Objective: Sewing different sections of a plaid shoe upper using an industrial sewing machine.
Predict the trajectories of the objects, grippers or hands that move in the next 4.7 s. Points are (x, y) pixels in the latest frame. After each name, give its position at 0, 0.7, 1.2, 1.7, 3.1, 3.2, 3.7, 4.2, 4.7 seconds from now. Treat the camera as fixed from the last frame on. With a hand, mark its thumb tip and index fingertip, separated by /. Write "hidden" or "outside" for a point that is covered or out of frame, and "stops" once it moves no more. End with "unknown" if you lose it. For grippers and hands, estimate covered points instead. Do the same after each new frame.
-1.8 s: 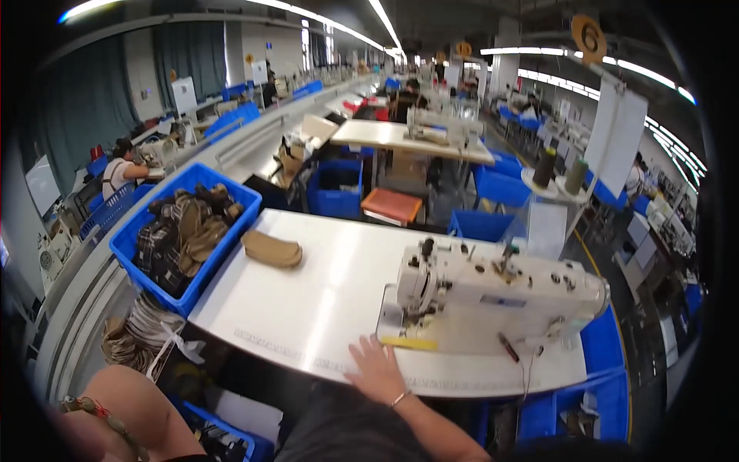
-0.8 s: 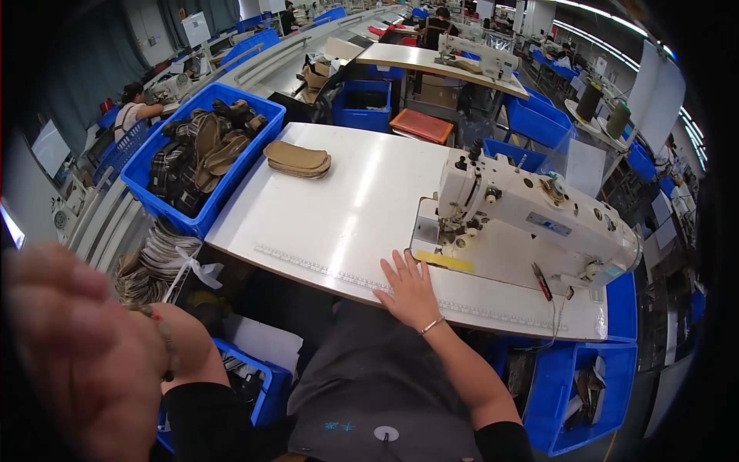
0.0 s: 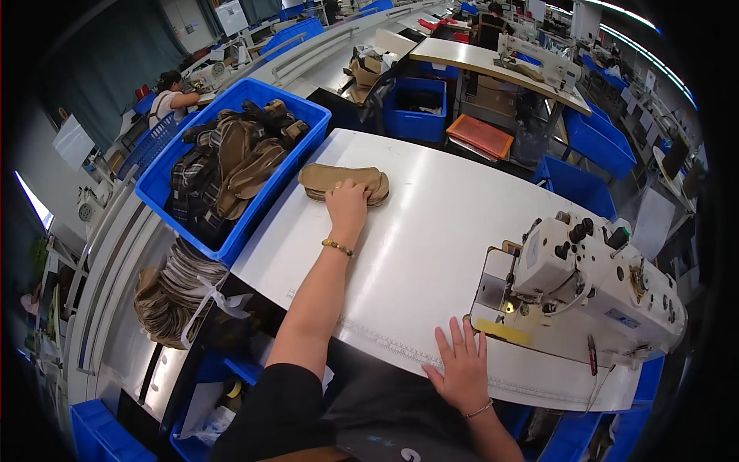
bunch of plaid fabric pieces: hidden (253, 168) (234, 188) (222, 206) (276, 236) stops
bunch of plaid fabric pieces: hidden hidden hidden hidden (212, 147) (212, 147) (235, 143) (206, 150) (278, 223)
left hand: (366, 191)/(363, 190) (262, 182)/(237, 164) (234, 216)/(233, 210) (220, 237)/(218, 233) (263, 160)/(240, 122) (259, 165)/(237, 126) (229, 165)/(221, 146) (206, 172)/(201, 149) (270, 244)/(272, 216)

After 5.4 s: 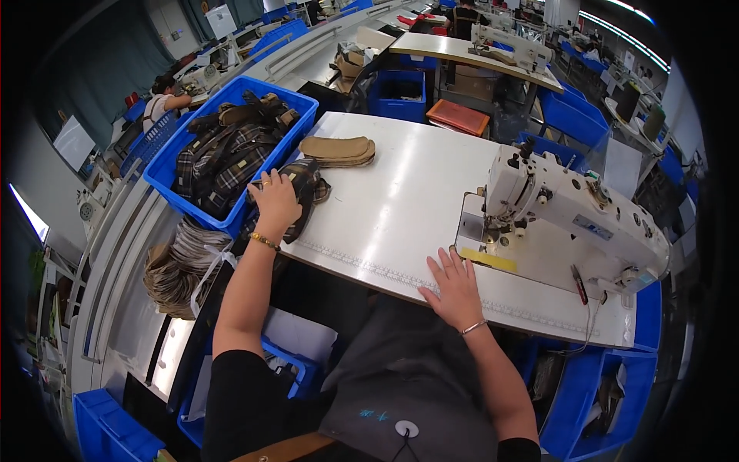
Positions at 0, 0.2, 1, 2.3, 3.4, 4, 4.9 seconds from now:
stack of tan fabric panels: (337, 150) (337, 150) (380, 164) (381, 149) stops
plaid zippered upper piece: hidden hidden hidden hidden hidden (282, 195) (432, 288)
left hand: (293, 199)/(285, 176) (333, 170)/(323, 153) (392, 183)/(397, 172) (426, 262)/(430, 233) (383, 196)/(379, 180) (289, 175)/(271, 164) (407, 280)/(408, 274)
right hand: (421, 289)/(431, 259) (419, 292)/(430, 263) (416, 304)/(427, 271) (446, 288)/(463, 256) (451, 288)/(464, 254) (449, 287)/(463, 253) (444, 296)/(442, 272)

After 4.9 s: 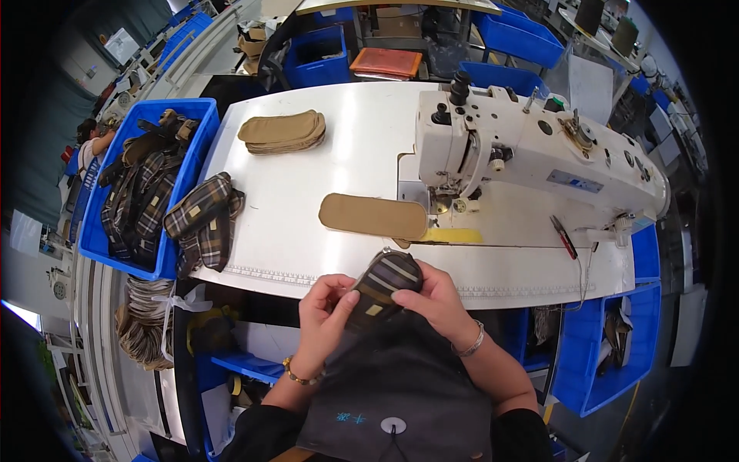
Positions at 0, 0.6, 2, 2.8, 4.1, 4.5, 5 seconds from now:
plaid zippered upper piece: (381, 289) (393, 333) (400, 334) (407, 337) (367, 223) (366, 235) (373, 234)
left hand: (348, 287)/(350, 278) (379, 291)/(383, 301) (407, 328)/(412, 321) (383, 304)/(390, 308) (416, 210)/(415, 205) (420, 220)/(415, 213) (418, 217)/(414, 215)
right hand: (395, 299)/(389, 266) (391, 349)/(388, 339) (417, 300)/(415, 311) (417, 311)/(415, 327) (422, 255)/(418, 236) (433, 254)/(423, 233) (428, 254)/(425, 242)

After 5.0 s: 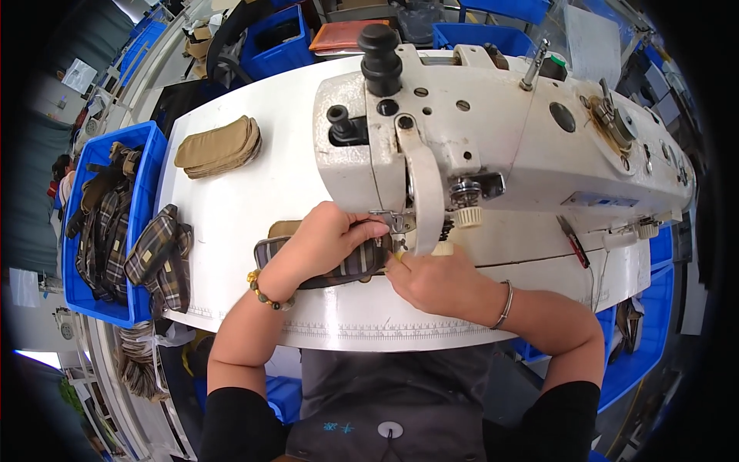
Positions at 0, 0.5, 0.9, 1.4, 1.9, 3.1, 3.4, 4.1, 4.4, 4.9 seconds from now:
single tan fabric panel: (289, 229) (289, 229) (289, 229) (289, 229) (289, 229) (281, 216) (281, 213) (281, 210) (277, 213) (285, 206)
plaid zippered upper piece: (326, 261) (327, 259) (328, 262) (328, 263) (330, 264) (336, 244) (338, 239) (338, 238) (336, 237) (317, 230)
left hand: (378, 234)/(375, 229) (384, 227)/(382, 212) (382, 233)/(379, 225) (379, 231)/(378, 218) (378, 225)/(379, 207) (383, 201)/(386, 186) (386, 193)/(385, 179) (386, 196)/(385, 180) (380, 193)/(382, 180) (381, 233)/(394, 216)
right hand: (398, 275)/(392, 261) (400, 263)/(401, 260) (405, 267)/(397, 255) (409, 271)/(403, 259) (414, 278)/(398, 253) (421, 251)/(406, 228) (424, 242)/(410, 221) (414, 238)/(402, 221) (414, 236)/(402, 224) (410, 231)/(409, 229)

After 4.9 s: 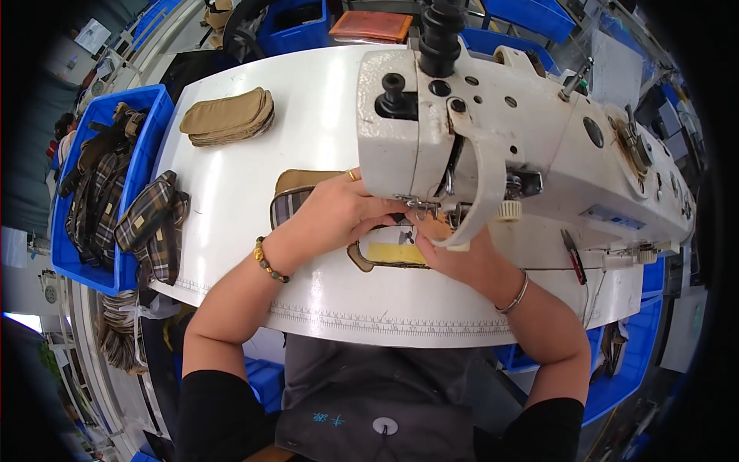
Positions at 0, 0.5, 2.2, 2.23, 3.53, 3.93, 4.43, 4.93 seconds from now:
single tan fabric panel: (305, 179) (301, 181) (294, 190) (294, 191) hidden (309, 281) (316, 281) (324, 281)
plaid zippered upper piece: (323, 213) (319, 213) (323, 217) (323, 217) (348, 265) (353, 269) (362, 266) (363, 270)
left hand: (389, 223)/(404, 208) (391, 218)/(402, 204) (392, 207)/(392, 194) (392, 207)/(391, 192) (395, 207)/(397, 182) (394, 206)/(395, 184) (392, 203)/(395, 183) (382, 200)/(383, 181)
right hand: (416, 226)/(416, 223) (425, 234)/(411, 216) (424, 237)/(409, 223) (424, 236)/(409, 223) (404, 257)/(397, 239) (409, 255)/(398, 236) (407, 257)/(402, 235) (382, 301)/(390, 280)

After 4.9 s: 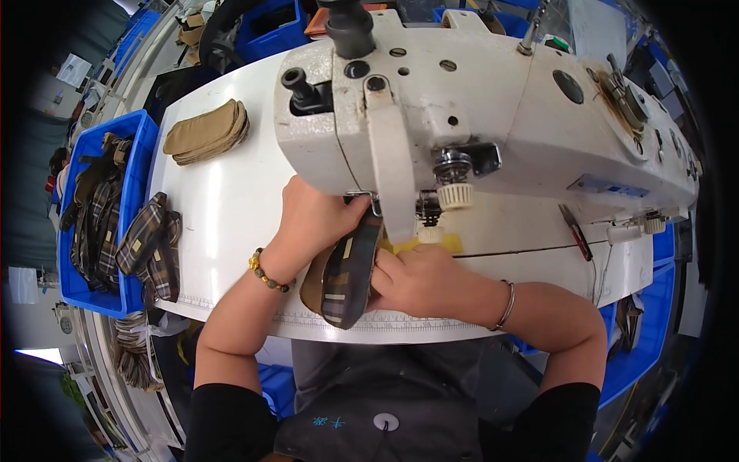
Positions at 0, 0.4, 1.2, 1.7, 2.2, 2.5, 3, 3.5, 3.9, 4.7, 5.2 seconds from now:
single tan fabric panel: (314, 283) (332, 316) (338, 306) (336, 211) (331, 219) (332, 220) hidden hidden hidden hidden hidden
plaid zippered upper piece: (351, 268) (365, 289) (369, 280) (365, 260) (352, 234) (353, 232) (361, 206) (348, 211) (372, 208) (379, 222) (379, 222)
left hand: (363, 195)/(361, 175) (358, 245)/(375, 224) (360, 247)/(377, 220) (347, 297)/(372, 242) (366, 295)/(375, 255) (365, 296)/(383, 255) (368, 252)/(379, 221) (369, 260)/(383, 238) (374, 247)/(381, 231) (359, 226)/(374, 210) (360, 223)/(373, 210)
right hand: (376, 297)/(381, 275) (397, 290)/(404, 283) (400, 280)/(409, 277) (395, 281)/(400, 270) (397, 305)/(402, 296) (395, 307)/(405, 302) (394, 276)/(398, 266) (399, 286)/(391, 266) (397, 278)/(387, 257) (394, 220)/(400, 221) (400, 225)/(404, 227)

